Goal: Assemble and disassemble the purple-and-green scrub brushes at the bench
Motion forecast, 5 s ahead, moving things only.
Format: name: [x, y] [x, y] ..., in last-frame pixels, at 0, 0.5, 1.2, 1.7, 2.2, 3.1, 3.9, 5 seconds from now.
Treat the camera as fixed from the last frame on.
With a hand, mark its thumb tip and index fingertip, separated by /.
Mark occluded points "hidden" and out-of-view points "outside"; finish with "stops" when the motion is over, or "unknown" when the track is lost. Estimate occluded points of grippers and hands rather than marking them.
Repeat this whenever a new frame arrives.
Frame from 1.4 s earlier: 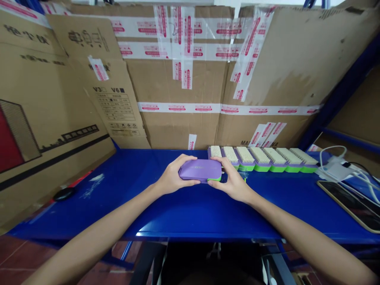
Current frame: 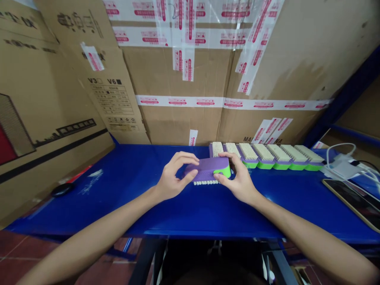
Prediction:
purple scrub brush body with white bristles: [205, 169] [206, 172] [204, 178] [204, 179] [203, 179] [205, 175] [205, 180] [206, 179]
green plastic brush end cap: [224, 171] [223, 173] [221, 176] [221, 176] [221, 176] [222, 175] [221, 178] [223, 179]
left hand: [196, 171]/[198, 165] [198, 171]/[197, 173] [200, 176]/[199, 178] [197, 173]/[197, 175] [198, 175]/[196, 177] [204, 189]/[206, 165] [207, 200]/[207, 169] [209, 197]/[207, 171]
right hand: [214, 174]/[219, 156] [212, 177]/[217, 158] [209, 182]/[214, 161] [209, 183]/[213, 162] [209, 183]/[213, 162] [209, 184]/[215, 161] [209, 188]/[212, 163] [209, 189]/[213, 163]

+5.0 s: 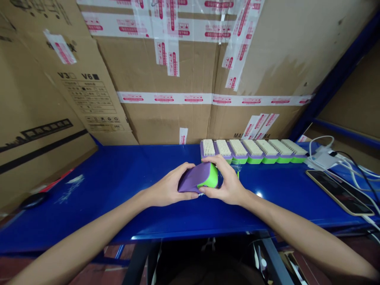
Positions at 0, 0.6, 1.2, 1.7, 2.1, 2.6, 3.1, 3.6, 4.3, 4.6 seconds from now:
purple scrub brush body with white bristles: [195, 178] [195, 177] [193, 175] [192, 172] [191, 171] [192, 172] [192, 173] [193, 176] [192, 172] [193, 171]
left hand: [199, 196]/[197, 170] [199, 195]/[197, 169] [197, 191]/[193, 164] [193, 187]/[194, 159] [191, 185]/[194, 156] [186, 182]/[191, 161] [183, 182]/[190, 163] [185, 183]/[191, 164] [187, 176]/[190, 157] [188, 176]/[190, 158]

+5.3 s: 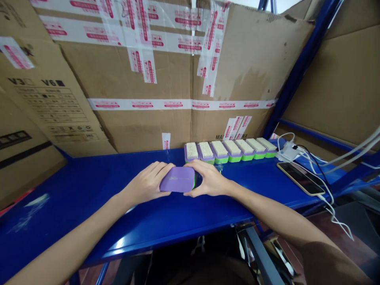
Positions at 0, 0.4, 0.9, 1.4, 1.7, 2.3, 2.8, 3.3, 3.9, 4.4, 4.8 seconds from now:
purple scrub brush body with white bristles: [176, 180] [177, 178] [174, 174] [174, 173] [173, 175] [173, 173] [175, 173] [175, 175] [176, 177] [173, 175] [166, 174]
green plastic brush end cap: [195, 182] [196, 180] [192, 176] [192, 175] [192, 177] [191, 177] [192, 177] [191, 179] [191, 182] [188, 176] [186, 173]
left hand: [170, 185]/[175, 166] [172, 184]/[176, 163] [168, 181]/[172, 161] [166, 181]/[171, 161] [168, 182]/[171, 162] [168, 182]/[171, 160] [170, 181]/[175, 158] [175, 182]/[174, 158] [175, 185]/[176, 162] [176, 184]/[172, 164] [172, 182]/[160, 164]
right hand: [183, 196]/[183, 170] [185, 193]/[184, 169] [182, 187]/[184, 165] [183, 185]/[183, 164] [182, 188]/[183, 165] [181, 186]/[183, 165] [182, 184]/[184, 164] [182, 188]/[180, 164] [184, 187]/[183, 166] [184, 178]/[184, 164] [185, 175]/[181, 164]

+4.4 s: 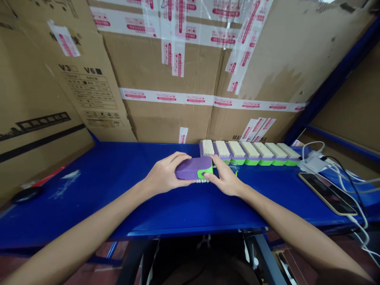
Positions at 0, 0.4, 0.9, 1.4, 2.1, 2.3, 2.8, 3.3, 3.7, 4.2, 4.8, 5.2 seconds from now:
left hand: [194, 179]/[192, 159] [191, 177]/[183, 158] [191, 178]/[183, 160] [191, 179]/[183, 158] [191, 179]/[185, 159] [191, 179]/[185, 159] [191, 179]/[185, 160] [191, 179]/[186, 160] [191, 180]/[186, 161] [189, 181]/[187, 160] [191, 182]/[194, 162] [192, 182]/[194, 161]
right hand: [203, 174]/[202, 161] [205, 172]/[200, 161] [203, 173]/[201, 160] [204, 175]/[201, 160] [202, 174]/[202, 161] [202, 174]/[202, 162] [201, 175]/[202, 162] [202, 175]/[203, 162] [202, 178]/[206, 163] [201, 177]/[206, 165] [194, 185]/[204, 161] [193, 188]/[203, 161]

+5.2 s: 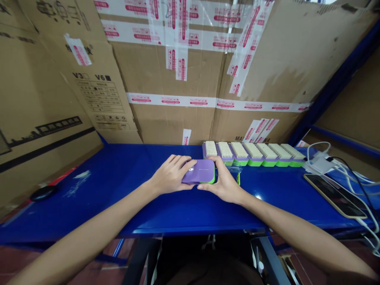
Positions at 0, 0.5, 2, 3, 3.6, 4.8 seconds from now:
purple scrub brush body with white bristles: [197, 172] [197, 174] [196, 171] [195, 172] [197, 172] [177, 147]
left hand: [195, 183]/[197, 162] [195, 185]/[199, 165] [193, 181]/[196, 161] [192, 183]/[197, 162] [192, 182]/[198, 161] [174, 144]/[176, 143]
right hand: [196, 188]/[206, 162] [198, 190]/[203, 164] [202, 184]/[208, 165] [202, 185]/[209, 167] [206, 183]/[210, 165] [203, 193]/[206, 178]

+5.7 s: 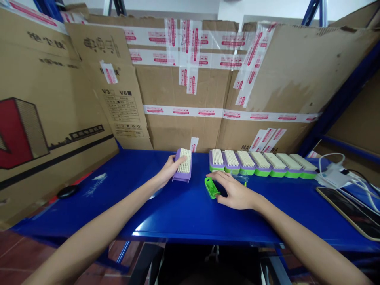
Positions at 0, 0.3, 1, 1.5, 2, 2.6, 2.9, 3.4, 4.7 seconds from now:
purple scrub brush body with white bristles: [183, 165] [185, 168] [185, 159] [182, 156] [180, 162] [180, 164] [180, 164] [172, 161] [160, 154]
left hand: [187, 156]/[182, 157] [189, 158]/[185, 158] [184, 156]/[176, 144] [182, 155]/[169, 141] [176, 154]/[168, 153] [177, 157]/[173, 150] [179, 158]/[181, 160] [171, 156]/[171, 156] [158, 155]/[163, 152]
right hand: [217, 196]/[205, 178] [219, 192]/[204, 179] [219, 181]/[208, 181] [217, 181]/[209, 178] [216, 182]/[209, 179] [214, 184]/[207, 182] stops

